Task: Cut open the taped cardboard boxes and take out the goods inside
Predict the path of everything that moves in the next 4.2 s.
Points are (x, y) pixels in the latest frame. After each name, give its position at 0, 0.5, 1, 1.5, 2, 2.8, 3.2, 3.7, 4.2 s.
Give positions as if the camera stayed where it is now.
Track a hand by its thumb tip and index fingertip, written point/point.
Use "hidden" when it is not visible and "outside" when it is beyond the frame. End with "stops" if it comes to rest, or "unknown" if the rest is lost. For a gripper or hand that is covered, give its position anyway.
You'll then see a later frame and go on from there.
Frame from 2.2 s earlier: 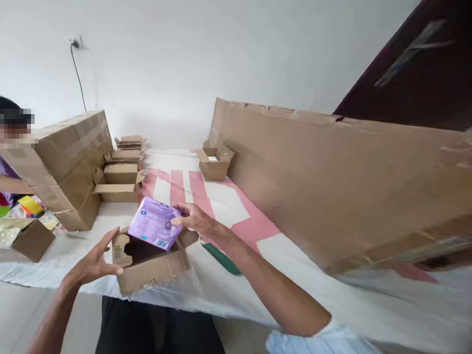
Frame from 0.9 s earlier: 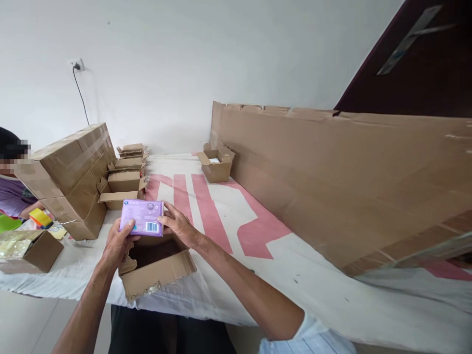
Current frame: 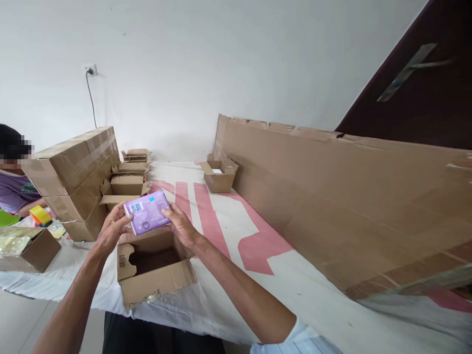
purple soft packet: (148, 212) (146, 209) (151, 215) (149, 219) (147, 207) (147, 209) (145, 203) (145, 197) (136, 210)
left hand: (134, 215)/(133, 203) (137, 209)/(135, 207) (145, 234)/(135, 209) (149, 238)/(133, 206) (146, 221)/(131, 194) (143, 221)/(139, 199) (142, 216)/(137, 194) (142, 211)/(137, 185) (135, 221)/(125, 194)
right hand: (162, 210)/(159, 205) (154, 201)/(155, 202) (165, 210)/(161, 202) (163, 217)/(160, 202) (157, 201)/(153, 191) (154, 206)/(153, 202) (154, 202)/(151, 194) (155, 197)/(151, 185) (159, 230)/(155, 203)

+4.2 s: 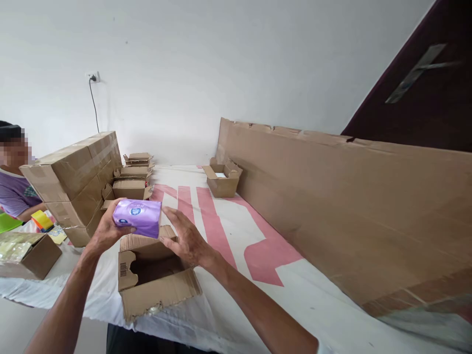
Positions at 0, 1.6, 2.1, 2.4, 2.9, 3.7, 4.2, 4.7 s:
open cardboard box with barcode flap: (157, 274) hidden (159, 273) (159, 265) (121, 222) (124, 216) stops

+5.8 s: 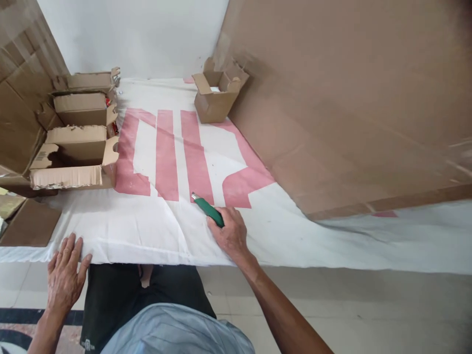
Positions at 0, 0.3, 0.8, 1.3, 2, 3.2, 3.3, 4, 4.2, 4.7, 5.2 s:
green utility knife: (209, 210) (209, 210) (209, 210) (209, 210) (209, 210) (209, 210) (209, 210) (204, 210) (205, 206) (138, 204) (106, 206)
cardboard box with yellowish tape: (26, 222) (26, 222) (26, 222) (57, 224) (101, 228) (128, 216) (132, 212) (132, 214) stops
left hand: (87, 256)/(83, 237) (85, 257)/(82, 242) outside unknown
right hand: (211, 217)/(212, 213) (211, 218)/(212, 214) (210, 222)/(212, 218) (208, 219)/(208, 214) (208, 217)/(208, 212) (156, 229)/(154, 207) (160, 225)/(156, 205) (208, 217)/(205, 209) (212, 213)/(207, 206) (143, 203)/(144, 206) (114, 205)/(120, 209)

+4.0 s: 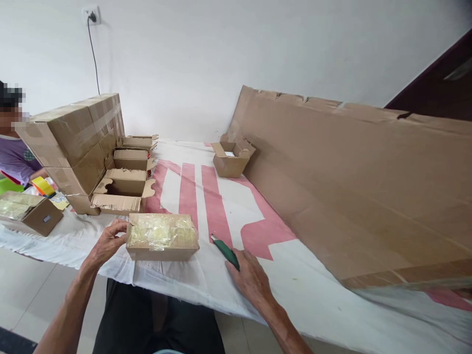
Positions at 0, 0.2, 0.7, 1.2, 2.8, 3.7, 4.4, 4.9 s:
green utility knife: (226, 252) (228, 247) (177, 221) (155, 219) (169, 214) (212, 213) (160, 215) (158, 216)
left hand: (133, 235)/(134, 232) (134, 231)/(136, 231) (137, 237)/(140, 228) (136, 238)/(142, 228) (136, 235)/(141, 227) (139, 233)/(141, 222) stops
right hand: (231, 261)/(228, 253) (235, 255)/(230, 249) (181, 221)/(179, 226) (160, 219)/(161, 225) (172, 215)/(186, 217) (220, 211)/(225, 218) (163, 217)/(173, 222) (161, 216)/(174, 220)

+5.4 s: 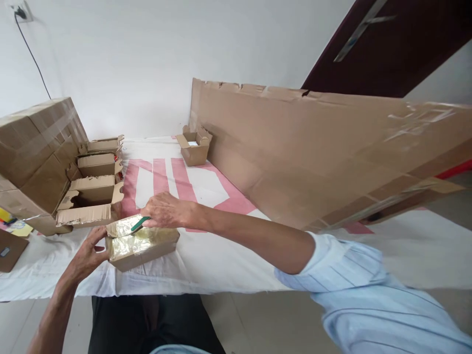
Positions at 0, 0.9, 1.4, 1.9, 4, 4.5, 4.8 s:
green utility knife: (140, 224) (203, 195) (196, 225) (205, 237) stops
cardboard box with yellowish tape: (142, 242) (143, 238) (145, 239) (136, 246) (137, 253) stops
green and white drink carton: hidden hidden (143, 246) (143, 246) (135, 253) (129, 245) (128, 230)
left hand: (114, 248)/(120, 232) (116, 249)/(121, 230) (120, 253)/(118, 223) (115, 266)/(109, 223) (120, 254)/(119, 225) (119, 247)/(119, 224) (118, 239)/(116, 220)
right hand: (144, 223)/(152, 221) (202, 200)/(203, 205) (186, 227)/(182, 217) (159, 257)/(159, 220) (148, 246)/(147, 248) (139, 244)/(133, 240) (134, 224)/(132, 212)

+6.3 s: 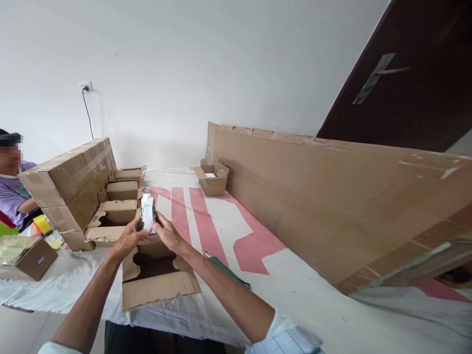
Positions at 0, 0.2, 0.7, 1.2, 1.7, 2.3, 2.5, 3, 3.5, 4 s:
green and white drink carton: (148, 212) (149, 214) (148, 215) (148, 216) (148, 215) (147, 207) (146, 202) (146, 202) (152, 240) (105, 255)
left hand: (156, 231)/(155, 218) (156, 231)/(155, 219) (155, 231)/(154, 218) (155, 230)/(153, 217) (154, 231)/(152, 217) (154, 224)/(150, 204) (154, 220)/(149, 195) (153, 222)/(149, 196) (149, 253)/(149, 231) (112, 264)/(109, 254)
right hand: (150, 222)/(145, 209) (151, 221)/(145, 209) (150, 222)/(144, 212) (149, 223)/(144, 213) (150, 223)/(144, 213) (150, 217)/(143, 202) (148, 211)/(143, 195) (148, 213)/(143, 196) (152, 252)/(148, 238) (188, 234)/(183, 235)

